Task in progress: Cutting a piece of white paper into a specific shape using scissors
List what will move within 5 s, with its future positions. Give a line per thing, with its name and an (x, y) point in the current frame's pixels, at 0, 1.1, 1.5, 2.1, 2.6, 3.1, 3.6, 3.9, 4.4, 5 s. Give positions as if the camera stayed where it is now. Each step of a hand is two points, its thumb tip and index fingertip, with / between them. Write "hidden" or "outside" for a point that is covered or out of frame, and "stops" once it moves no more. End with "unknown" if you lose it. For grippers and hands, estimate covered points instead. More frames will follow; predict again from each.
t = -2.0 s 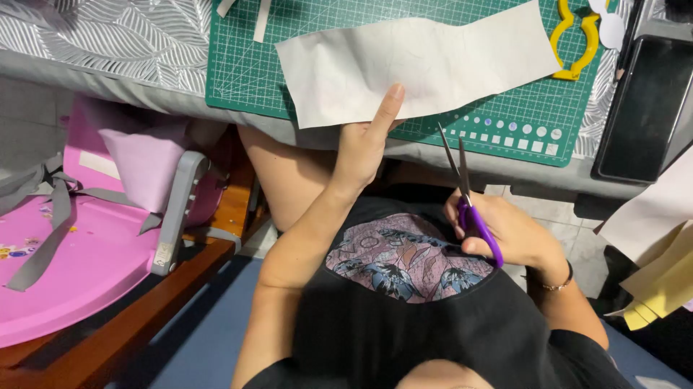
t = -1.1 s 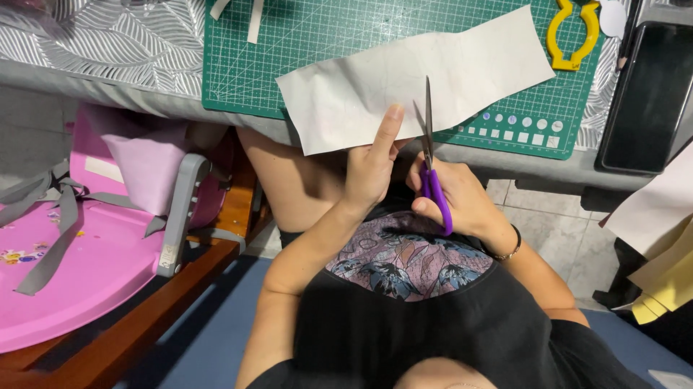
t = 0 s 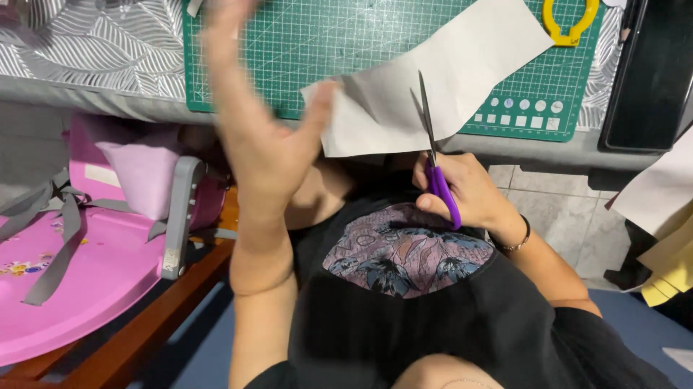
purple-handled scissors: (433, 158) (448, 148) (449, 148) (448, 146) (447, 145) (473, 193) (476, 164) (461, 140) (464, 127) (465, 124)
long white paper strip: (433, 86) (458, 93) (453, 93) (448, 92) (445, 92) (426, 91) (424, 98) (426, 97) (424, 88) (427, 81)
left hand: (328, 79)/(252, 7) (428, 114)/(418, 85) (425, 115)/(396, 129) (423, 115)/(392, 132) (422, 111)/(411, 120) (393, 103)/(384, 120) (392, 109)/(373, 130) (396, 112)/(364, 133) (395, 103)/(363, 127) (400, 102)/(374, 125)
right hand: (416, 202)/(428, 190) (420, 191)/(418, 193) (418, 196)/(419, 196) (416, 193)/(422, 199) (420, 194)/(426, 195) (487, 238)/(480, 234) (497, 202)/(500, 217) (475, 181)/(486, 184) (475, 177)/(492, 168) (477, 176)/(494, 166)

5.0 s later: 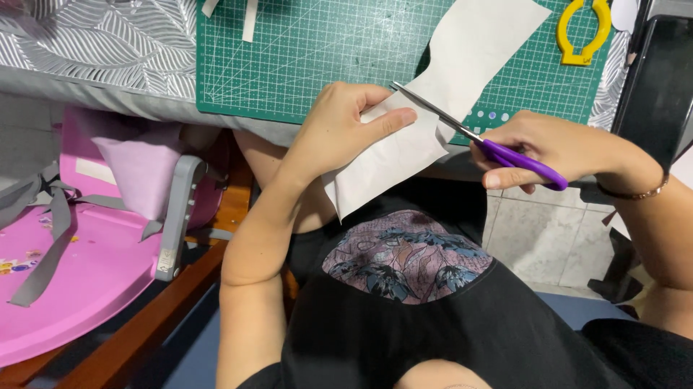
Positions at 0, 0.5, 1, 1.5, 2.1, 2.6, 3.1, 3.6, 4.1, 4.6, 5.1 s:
purple-handled scissors: (474, 138) (470, 135) (465, 128) (501, 86) (511, 50) (507, 85) (523, 74) (559, 79) (555, 83) (595, 70) (613, 70)
long white paper strip: (442, 95) (443, 87) (393, 46) stops
medium white paper piece: hidden hidden (378, 152) (370, 173) (393, 147) (405, 132) (420, 135) (446, 52) (430, 67) (460, 72) (471, 69)
left hand: (414, 114)/(386, 135) (416, 114)/(368, 128) (415, 116)/(358, 121) (400, 132)/(348, 139) (392, 102)/(351, 128) (402, 72)/(397, 112) (399, 94)/(420, 102) (414, 60)/(407, 32) (412, 147)/(404, 101) (380, 103)/(381, 107) (403, 106)/(395, 112)
right hand: (485, 190)/(501, 181) (481, 187)/(496, 178) (468, 179)/(490, 169) (466, 126)/(505, 108) (455, 93)/(478, 97) (453, 134)/(458, 117) (462, 109)/(471, 104) (523, 110)/(505, 87) (483, 108)/(496, 83) (524, 88)/(537, 73) (543, 86)/(553, 73)

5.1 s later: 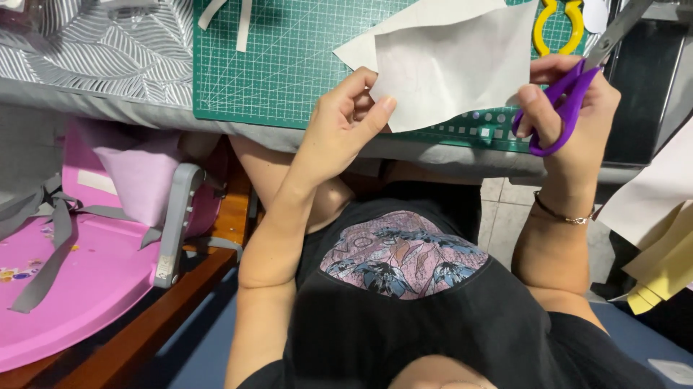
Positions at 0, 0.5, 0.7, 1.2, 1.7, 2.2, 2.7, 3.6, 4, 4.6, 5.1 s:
purple-handled scissors: (588, 65) (572, 115) (477, 184) (433, 160) (429, 156) (433, 156) (435, 159) (443, 148) (444, 147) (443, 149) (447, 152)
medium white paper piece: (455, 67) (413, 66) (407, 51) (430, 66) (433, 69) (439, 69) (445, 69) (471, 61) (472, 60) (470, 62) (479, 63)
left hand: (392, 103)/(385, 109) (399, 105)/(403, 86) (405, 94)/(381, 97) (416, 105)/(393, 118) (420, 106)/(385, 125) (421, 105)/(385, 123) (424, 109)/(389, 125) (427, 114)/(427, 96) (427, 113)/(424, 111) (427, 111)/(424, 110) (434, 116)/(406, 145)
right hand: (524, 82)/(533, 70) (515, 153)/(508, 144) (476, 236)/(468, 222) (419, 207)/(422, 188) (408, 200)/(416, 181) (412, 197)/(426, 185) (412, 198)/(428, 189) (423, 195)/(421, 186) (417, 200)/(410, 176) (418, 196)/(416, 182) (418, 205)/(414, 177)

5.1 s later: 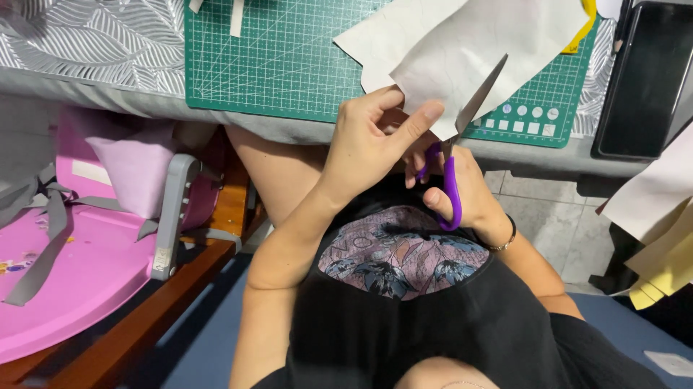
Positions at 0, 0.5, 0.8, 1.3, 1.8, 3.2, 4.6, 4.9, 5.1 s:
purple-handled scissors: (448, 146) (451, 151) (453, 153) (455, 155) (454, 153) (459, 155) (479, 165) (458, 138) (460, 124)
medium white paper piece: (485, 52) (482, 56) (481, 60) (479, 63) (488, 71) (508, 68) (469, 78) (472, 43) (486, 45)
left hand: (436, 108)/(406, 139) (438, 111)/(412, 137) (427, 114)/(406, 138) (432, 117)/(411, 139) (435, 110)/(419, 124) (448, 116)/(439, 123) (430, 61)/(418, 70) (442, 59)/(418, 84) (447, 66)/(422, 95)
right hand: (418, 201)/(414, 171) (423, 202)/(431, 189) (429, 208)/(441, 190) (430, 207)/(448, 194) (441, 206)/(448, 190) (429, 195)/(437, 191) (497, 219)/(475, 209) (458, 194)/(443, 180) (455, 182)/(436, 168)

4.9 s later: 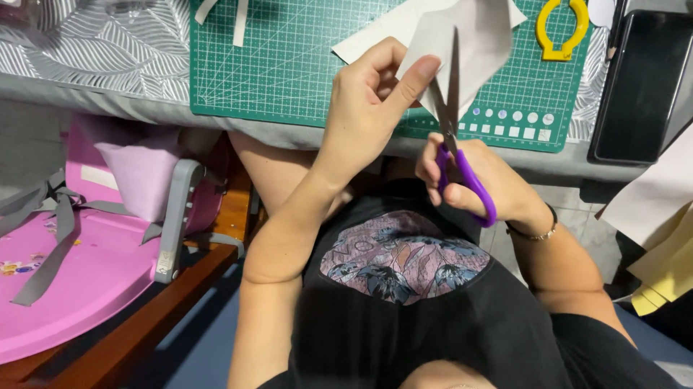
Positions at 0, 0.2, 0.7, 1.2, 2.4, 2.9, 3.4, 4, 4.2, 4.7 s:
purple-handled scissors: (450, 143) (451, 129) (459, 120) (464, 124) (466, 121) (470, 122) stops
medium white paper piece: (460, 52) (473, 53) (475, 64) (475, 70) (475, 75) (483, 80) (478, 79) (478, 84) stops
left hand: (432, 67)/(411, 91) (437, 74)/(415, 101) (424, 63)/(413, 85) (430, 67)/(412, 85) (432, 85)/(440, 91) (438, 82)/(445, 85) (436, 82)/(441, 103) (435, 88)/(440, 102) (437, 89)/(443, 97) (439, 89)/(427, 98)
right hand: (449, 196)/(437, 183) (446, 185)/(430, 172) (461, 178)/(452, 171) (459, 185)/(461, 175) (453, 186)/(455, 167) (458, 190)/(451, 163) (459, 186)/(460, 168) (458, 189)/(474, 172) stops

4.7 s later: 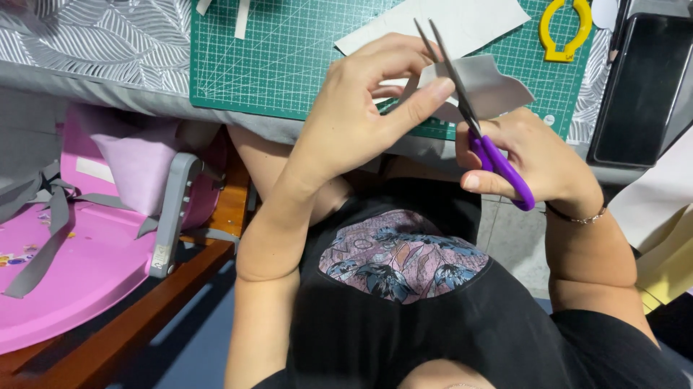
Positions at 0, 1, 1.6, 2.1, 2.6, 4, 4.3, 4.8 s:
purple-handled scissors: (474, 126) (414, 142) (413, 143) (417, 142) (422, 140) (483, 61) (497, 59) (441, 132)
medium white paper piece: (482, 86) (443, 102) (439, 98) (443, 102) (439, 99) (405, 118) stops
small white paper cutout: hidden hidden hidden hidden hidden (416, 75) (431, 71) (434, 70)
left hand: (446, 87)/(433, 96) (405, 117)/(404, 132) (402, 111)/(401, 130) (408, 106)/(407, 118) (405, 101)/(405, 118) (416, 64)/(408, 60) (427, 77)/(429, 76) (431, 76)/(421, 83)
right hand: (459, 187)/(476, 172) (399, 196)/(390, 188) (393, 193)/(394, 187) (401, 191)/(401, 181) (407, 190)/(415, 182) (425, 89)/(431, 95) (438, 89)/(443, 97) (416, 187)/(422, 164)

